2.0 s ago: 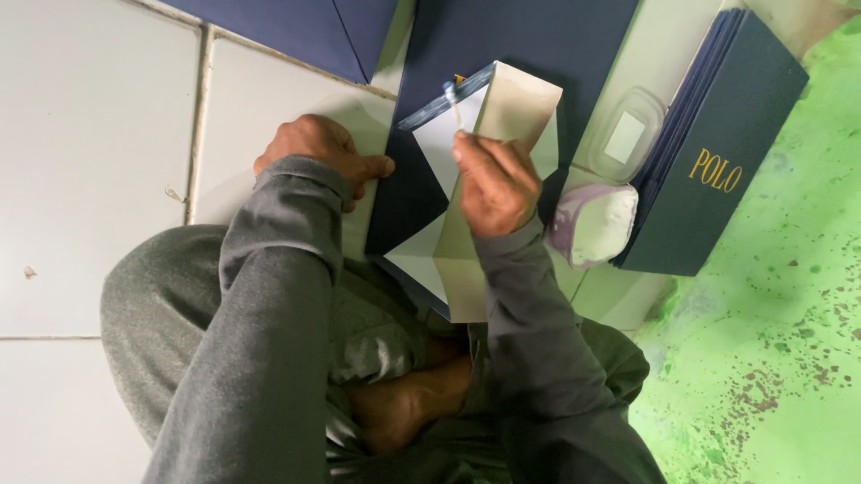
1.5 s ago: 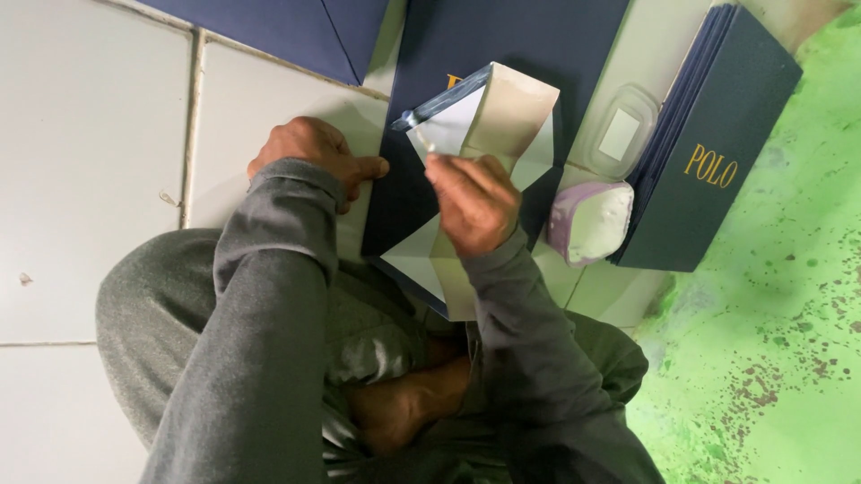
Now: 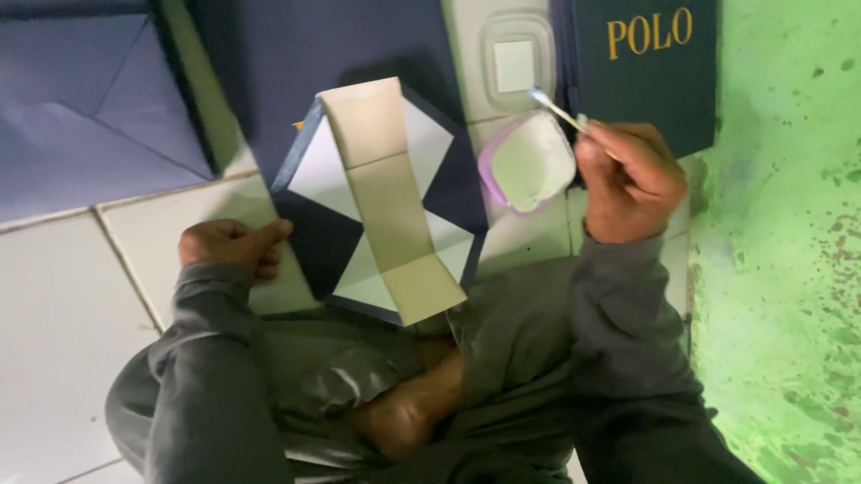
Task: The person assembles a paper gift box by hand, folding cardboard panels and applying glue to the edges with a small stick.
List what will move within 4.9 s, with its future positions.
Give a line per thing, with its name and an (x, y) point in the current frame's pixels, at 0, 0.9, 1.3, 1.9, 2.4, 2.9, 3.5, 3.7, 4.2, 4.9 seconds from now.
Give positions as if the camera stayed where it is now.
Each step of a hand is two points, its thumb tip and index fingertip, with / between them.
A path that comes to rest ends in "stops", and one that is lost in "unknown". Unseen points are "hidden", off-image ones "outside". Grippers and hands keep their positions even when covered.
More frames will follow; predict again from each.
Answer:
small glue applicator stick: (562, 114) (516, 165) (518, 175) (552, 170) (527, 163) (553, 158) (545, 165) (519, 162) (518, 126) (452, 114)
left hand: (288, 225)/(266, 249) (127, 233)/(65, 262) (141, 245)/(63, 278) (137, 246)/(60, 277) (134, 247)/(59, 278) (132, 241)/(55, 273) (141, 242)/(66, 268) (154, 239)/(83, 264) (260, 170)/(254, 135) (270, 186)/(278, 142)
right hand: (576, 144)/(582, 133) (523, 171)/(525, 162) (522, 178)/(524, 169) (592, 165)/(584, 165) (552, 161)/(550, 162) (558, 152)/(552, 152) (581, 178)/(573, 167) (562, 182)/(557, 165) (560, 146)/(558, 128) (480, 118)/(474, 111)

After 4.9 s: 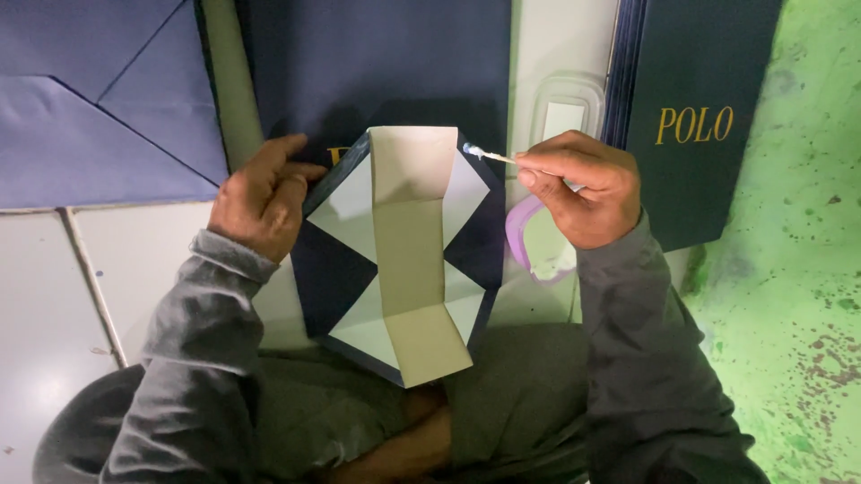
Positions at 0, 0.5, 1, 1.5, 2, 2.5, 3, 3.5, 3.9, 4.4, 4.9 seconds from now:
small glue applicator stick: (495, 157) (491, 162) (483, 159) (482, 156) (473, 149) (471, 146) (464, 144) (461, 154) (474, 160) stops
left hand: (295, 182)/(311, 138) (294, 174)/(316, 140) (291, 173)/(313, 141) (336, 187)/(303, 116) (347, 196)/(301, 90) (337, 195)/(312, 100) (338, 194)/(316, 105) (339, 191)/(318, 105) (335, 190)/(320, 108) (334, 189)/(320, 108) (344, 190)/(324, 111)
right hand: (520, 168)/(517, 161) (512, 171)/(506, 168) (506, 170)/(498, 166) (504, 167)/(495, 163) (499, 171)/(496, 155) (495, 169)/(493, 153) (487, 166)/(485, 150) (483, 176)/(479, 159) (497, 182)/(495, 165) stops

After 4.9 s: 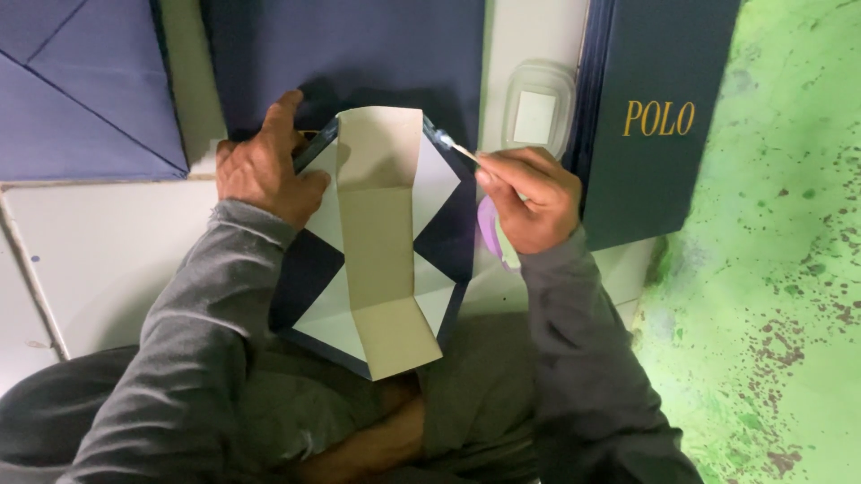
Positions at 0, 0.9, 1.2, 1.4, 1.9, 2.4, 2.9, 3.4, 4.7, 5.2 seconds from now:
small glue applicator stick: (461, 151) (460, 166) (457, 156) (444, 152) (436, 147) (444, 147) (472, 191) (476, 222) (468, 204) (468, 201)
left hand: (321, 180)/(300, 96) (316, 179)/(295, 96) (318, 180)/(296, 96) (317, 180)/(295, 97) (305, 182)/(285, 94) (304, 181)/(286, 93) (299, 183)/(281, 99) (305, 192)/(285, 116) (300, 186)/(278, 111) (302, 184)/(279, 111)
right hand: (485, 169)/(479, 159) (478, 183)/(471, 175) (479, 176)/(472, 168) (468, 174)/(460, 165) (458, 169)/(454, 157) (467, 168)/(463, 155) (491, 207)/(485, 199) (483, 252)/(493, 236) (467, 227)/(479, 214) (464, 225)/(477, 212)

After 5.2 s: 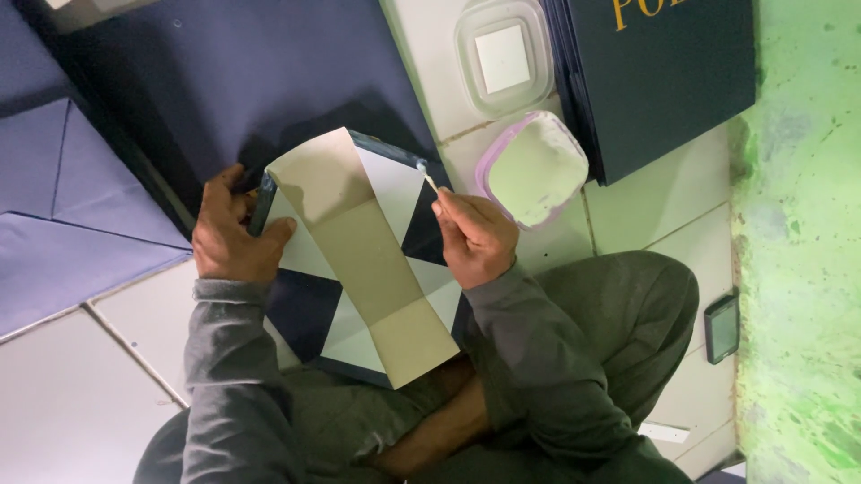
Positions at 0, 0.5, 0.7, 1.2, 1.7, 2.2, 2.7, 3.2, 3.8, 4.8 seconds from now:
small glue applicator stick: (432, 183) (427, 181) (436, 182) (446, 178) (439, 179) (410, 170) (440, 177) (419, 166) (419, 164) (434, 178)
right hand: (439, 207)/(442, 192) (438, 206)/(443, 188) (445, 204)/(449, 190) (456, 204)/(460, 189) (447, 198)/(451, 187) (423, 198)/(426, 182) (453, 196)/(454, 188) (430, 191)/(429, 175) (428, 192)/(430, 174) (449, 195)/(441, 201)

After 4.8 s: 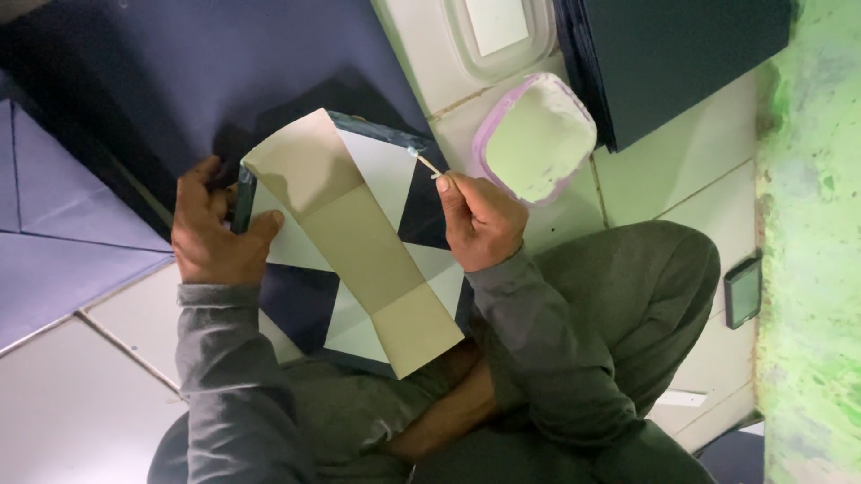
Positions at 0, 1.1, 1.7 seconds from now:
small glue applicator stick: (428, 164) (442, 165) (395, 155)
right hand: (445, 182)/(437, 188) (457, 183)/(452, 189) (412, 176)/(411, 170)

